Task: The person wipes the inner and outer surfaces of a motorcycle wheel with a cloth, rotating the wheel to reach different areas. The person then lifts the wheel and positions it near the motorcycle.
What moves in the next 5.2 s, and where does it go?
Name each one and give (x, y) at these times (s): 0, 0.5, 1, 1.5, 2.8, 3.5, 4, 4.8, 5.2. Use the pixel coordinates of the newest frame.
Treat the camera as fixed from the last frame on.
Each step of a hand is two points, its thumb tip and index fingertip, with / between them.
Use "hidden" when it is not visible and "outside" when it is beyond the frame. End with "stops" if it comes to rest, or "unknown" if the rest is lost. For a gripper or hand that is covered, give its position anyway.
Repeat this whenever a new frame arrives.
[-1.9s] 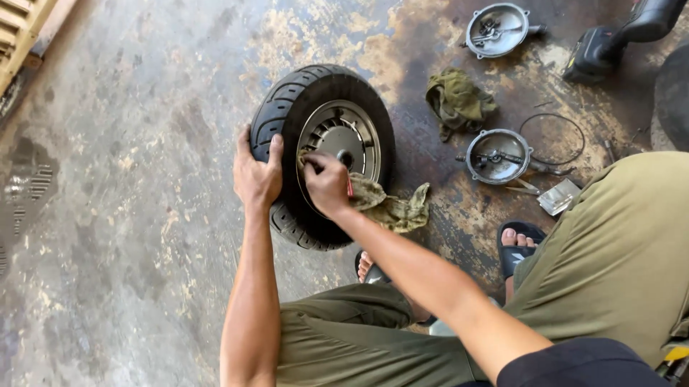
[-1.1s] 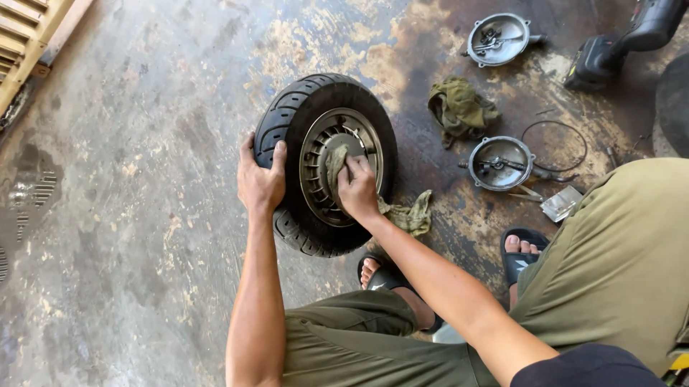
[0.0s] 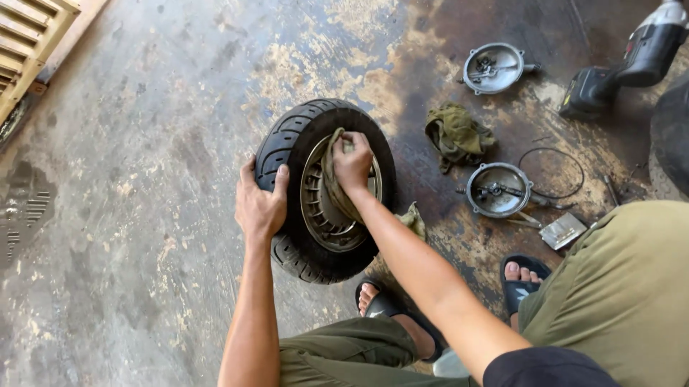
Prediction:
light olive wiping cloth: (355, 199) (376, 202) (374, 205) (398, 208) (401, 210) (400, 217) (400, 220) (400, 215) (404, 214)
right hand: (339, 141)/(341, 139) (348, 136)/(347, 134) (357, 141)/(357, 138) (381, 148)/(378, 143) (356, 143)/(354, 138) (360, 147)/(368, 134) (354, 143)/(359, 135) (383, 135)/(386, 137) (357, 128)/(357, 128)

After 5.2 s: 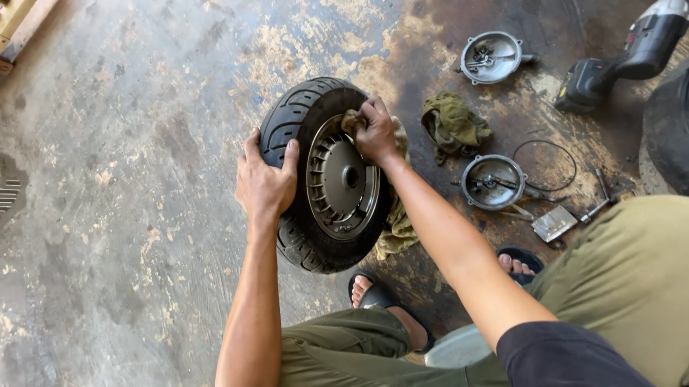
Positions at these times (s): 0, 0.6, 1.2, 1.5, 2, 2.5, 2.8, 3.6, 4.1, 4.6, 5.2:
light olive wiping cloth: (396, 210) (398, 210) (398, 217) (403, 207) (401, 213) (400, 204) (403, 209) (403, 213) (407, 207) stops
left hand: (294, 141)/(259, 134) (294, 140)/(260, 129) (295, 141)/(260, 130) (294, 141)/(261, 130) (296, 140)/(262, 128) (299, 140)/(264, 130) (303, 142)/(268, 131) (304, 139)/(270, 129) stops
right hand: (357, 117)/(357, 118) (364, 125)/(371, 119) (380, 161)/(383, 156) (382, 174)/(387, 170) (379, 183)/(385, 182) (370, 209)/(378, 211) (369, 202)/(373, 196) (372, 211)/(383, 209) (365, 213)/(384, 205) (377, 211)/(382, 204) (381, 215)/(381, 206)

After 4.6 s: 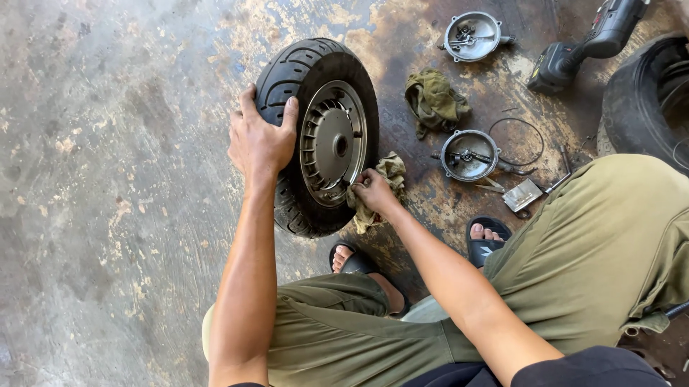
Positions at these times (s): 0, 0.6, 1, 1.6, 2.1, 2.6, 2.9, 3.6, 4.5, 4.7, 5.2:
right hand: (351, 189)/(356, 183) (355, 193)/(356, 185) (351, 192)/(354, 187) (345, 194)/(343, 186) (353, 200)/(346, 191) (355, 200)/(348, 190) (353, 200)/(348, 188) (346, 193)/(342, 183) (353, 196)/(352, 188) (349, 187)/(352, 172) (382, 185)/(380, 187)

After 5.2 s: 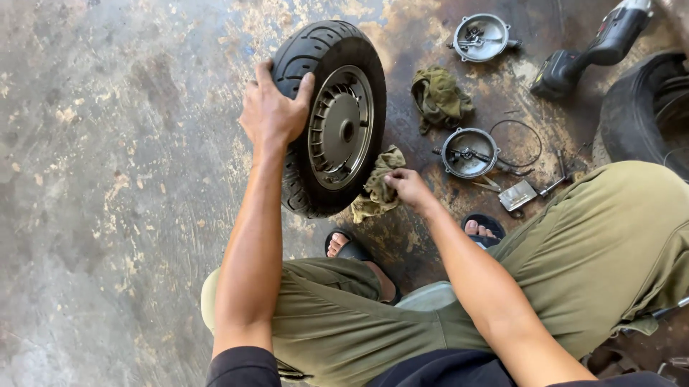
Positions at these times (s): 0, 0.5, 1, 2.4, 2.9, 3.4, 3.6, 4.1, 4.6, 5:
motorcycle wheel with black tire and silver rim: (331, 119) (332, 119) (331, 130) (408, 50) (391, 36) (428, 31) (428, 26) (427, 25) (419, 29) (411, 38)
light olive wiping cloth: (378, 186) (392, 182) (402, 189) stops
left hand: (309, 75)/(268, 64) (288, 77)/(257, 66) (291, 80)/(279, 84) (312, 133)/(313, 134) (357, 110)/(370, 133) (404, 128)/(386, 134) (407, 129)/(388, 133) (407, 131)/(389, 134) (406, 134)/(389, 137) (406, 138)/(388, 141)
right hand: (387, 177)/(384, 179) (387, 192)/(388, 191) (318, 225)/(340, 146) (459, 32)/(477, 6) (446, 36)/(469, 11) (498, 27)/(510, 11) (491, 22)/(504, 4) (490, 22)/(502, 3) (475, 26)/outside (444, 36)/(463, 0)

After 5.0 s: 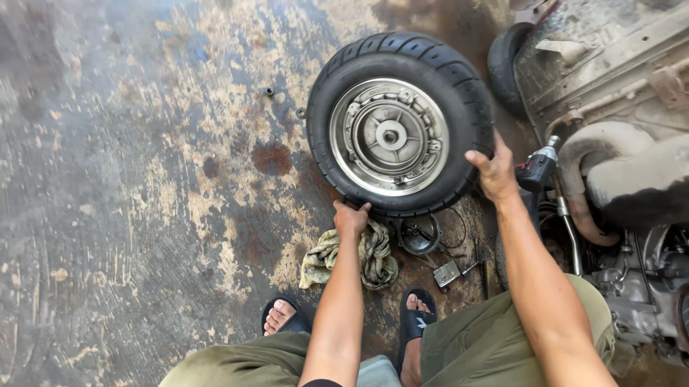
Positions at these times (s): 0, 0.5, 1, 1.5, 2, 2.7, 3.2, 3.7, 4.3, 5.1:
motorcycle wheel with black tire and silver rim: (398, 126) (386, 137) (384, 148) (386, 146) (378, 147) (378, 145) (382, 139) (386, 139) (382, 136) (395, 136)
light olive wiping cloth: (353, 256) (353, 256) (353, 256) (353, 256) (353, 256) (340, 235) (326, 193) (341, 203) (336, 221) (329, 208)
left hand: (368, 206)/(344, 203) (314, 157)/(307, 161) (324, 98)/(312, 104) (280, 146)/(264, 142) (376, 166)/(348, 103) (382, 167)/(349, 105) (393, 166)/(355, 106) (386, 170)/(354, 110) (384, 157)/(349, 96) (394, 158)/(358, 98)
right hand: (455, 149)/(466, 122) (436, 167)/(458, 125) (422, 190)/(448, 139) (428, 193)/(451, 136) (415, 191)/(415, 203) (362, 216)/(361, 210) (325, 174)/(329, 170) (347, 163)/(348, 155) (349, 197)/(341, 201) (349, 161)/(358, 154)

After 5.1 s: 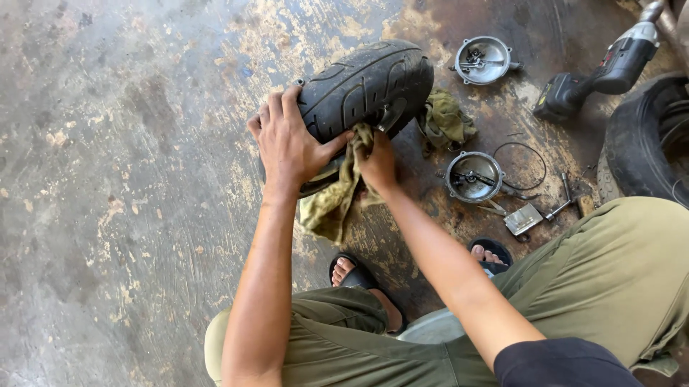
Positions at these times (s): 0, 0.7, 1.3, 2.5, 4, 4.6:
motorcycle wheel with black tire and silver rim: (350, 114) (350, 110) (356, 116) (388, 164) outside outside
light olive wiping cloth: (336, 193) (354, 171) (367, 214) hidden hidden hidden
left hand: (355, 137)/(301, 89) (354, 133)/(301, 85) (356, 133)/(304, 83) (314, 190)/(329, 202) (609, 233)/(566, 156) outside
right hand: (357, 145)/(367, 137) (368, 135)/(364, 115) (391, 153)/(385, 154) (412, 94)/(452, 93) outside outside

